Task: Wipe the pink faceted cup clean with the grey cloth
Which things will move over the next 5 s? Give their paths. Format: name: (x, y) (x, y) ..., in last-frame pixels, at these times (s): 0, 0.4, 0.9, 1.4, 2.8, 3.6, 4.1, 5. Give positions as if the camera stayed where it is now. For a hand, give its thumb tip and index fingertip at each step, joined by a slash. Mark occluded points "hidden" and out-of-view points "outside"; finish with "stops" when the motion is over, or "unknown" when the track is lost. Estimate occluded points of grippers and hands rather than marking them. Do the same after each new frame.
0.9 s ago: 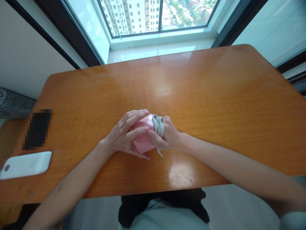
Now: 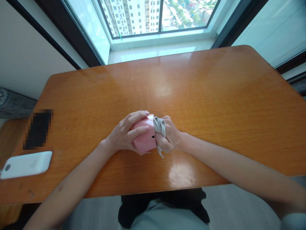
pink faceted cup: (144, 135) (143, 135) (142, 134) (140, 131) stops
grey cloth: (160, 129) (159, 130) (157, 130) (156, 129) (155, 125) stops
left hand: (150, 153)/(148, 133) (149, 152)/(148, 133) (147, 158)/(144, 126) (142, 149)/(144, 112) (142, 132)/(145, 131) (144, 154)/(139, 110) (144, 151)/(144, 128) (143, 153)/(140, 111)
right hand: (155, 135)/(159, 139) (153, 136)/(160, 140) (151, 136)/(153, 138) (150, 133)/(149, 133) (148, 128)/(139, 112) (149, 127)/(141, 107) (149, 126)/(139, 112) (147, 126)/(138, 109)

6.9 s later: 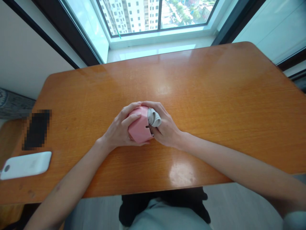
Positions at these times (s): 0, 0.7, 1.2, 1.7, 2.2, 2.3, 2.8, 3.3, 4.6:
left hand: (147, 144)/(140, 116) (143, 150)/(133, 106) (147, 145)/(141, 116) (141, 151)/(141, 108) (144, 150)/(142, 122) (145, 147)/(142, 121) (141, 148)/(141, 108) (143, 153)/(138, 114) (145, 152)/(141, 111)
right hand: (147, 123)/(138, 109) (149, 124)/(137, 109) (148, 123)/(137, 112) (146, 126)/(136, 115) (148, 122)/(138, 111) (149, 122)/(138, 110) (146, 125)/(136, 113) (147, 123)/(137, 111) (146, 124)/(137, 114)

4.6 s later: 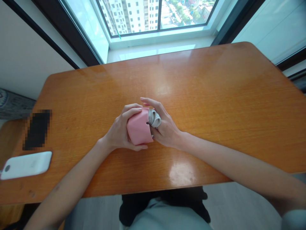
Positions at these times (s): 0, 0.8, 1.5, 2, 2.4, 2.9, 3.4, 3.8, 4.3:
left hand: (146, 151)/(141, 111) (145, 151)/(140, 112) (147, 147)/(141, 117) (143, 150)/(138, 108) (147, 145)/(142, 117) (142, 155)/(136, 109) (145, 153)/(141, 110) (144, 151)/(140, 117) (141, 152)/(140, 107)

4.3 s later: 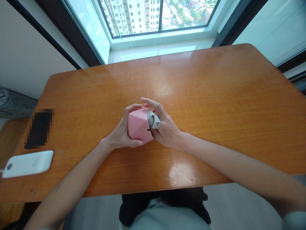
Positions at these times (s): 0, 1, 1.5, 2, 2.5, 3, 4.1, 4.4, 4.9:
grey cloth: (153, 121) (154, 119) (153, 122) (154, 119) (153, 122) (153, 127) (154, 124) (154, 125) (156, 121)
left hand: (142, 152)/(141, 108) (146, 151)/(141, 112) (135, 142)/(142, 108) (147, 145)/(140, 112) (142, 155)/(136, 108) (143, 152)/(138, 108) (145, 152)/(136, 110) (146, 153)/(137, 108) (146, 157)/(136, 117)
right hand: (146, 126)/(137, 116) (147, 123)/(138, 113) (145, 126)/(140, 104) (146, 124)/(140, 106) (147, 125)/(138, 109) (148, 125)/(135, 116) (149, 124)/(139, 123) (148, 125)/(136, 112) (148, 123)/(142, 121)

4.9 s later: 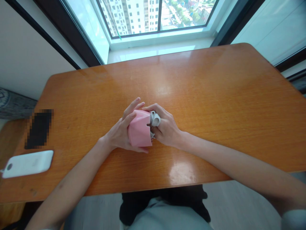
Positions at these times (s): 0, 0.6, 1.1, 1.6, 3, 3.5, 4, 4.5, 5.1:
pink faceted cup: (140, 128) (144, 124) (143, 123) (140, 123) (144, 120) (143, 123) (142, 122) (139, 125) (138, 126)
grey cloth: (155, 120) (155, 115) (154, 114) (154, 116) (157, 111) (155, 114) (155, 115) (153, 124) (153, 130)
left hand: (145, 156)/(135, 115) (148, 141)/(145, 121) (149, 141)/(145, 115) (146, 143)/(141, 107) (147, 143)/(145, 118) (147, 138)/(143, 115) (148, 145)/(141, 104) (143, 146)/(146, 108) (141, 144)/(146, 115)
right hand: (147, 122)/(141, 120) (149, 119)/(153, 124) (147, 118)/(139, 115) (149, 121)/(142, 121) (150, 115)/(150, 120) (149, 119)/(144, 118) (150, 118)/(143, 118) (147, 124)/(141, 102) (148, 135)/(138, 130)

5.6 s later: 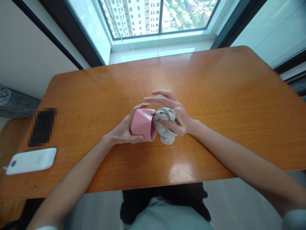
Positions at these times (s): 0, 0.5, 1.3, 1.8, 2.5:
pink faceted cup: (143, 125) (143, 122) (141, 116) (143, 112) (146, 111)
grey cloth: (165, 125) (152, 104) (147, 107) (148, 105) (151, 102)
left hand: (145, 143)/(148, 105) (145, 135)/(144, 112) (153, 126)/(140, 109) (155, 119)/(141, 107) (153, 120)/(144, 103)
right hand: (160, 122)/(152, 117) (155, 116)/(145, 92) (147, 131)/(136, 104) (144, 120)/(137, 101) (150, 114)/(143, 94)

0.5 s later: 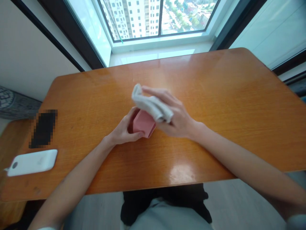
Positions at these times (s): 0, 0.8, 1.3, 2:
pink faceted cup: (144, 123) (142, 117) (143, 113) (147, 112)
left hand: (146, 136)/(145, 114) (153, 127)/(140, 111) (155, 120)/(142, 108) (154, 121)/(145, 104)
right hand: (156, 117)/(145, 94) (147, 132)/(137, 105) (145, 121)/(137, 103) (151, 115)/(143, 96)

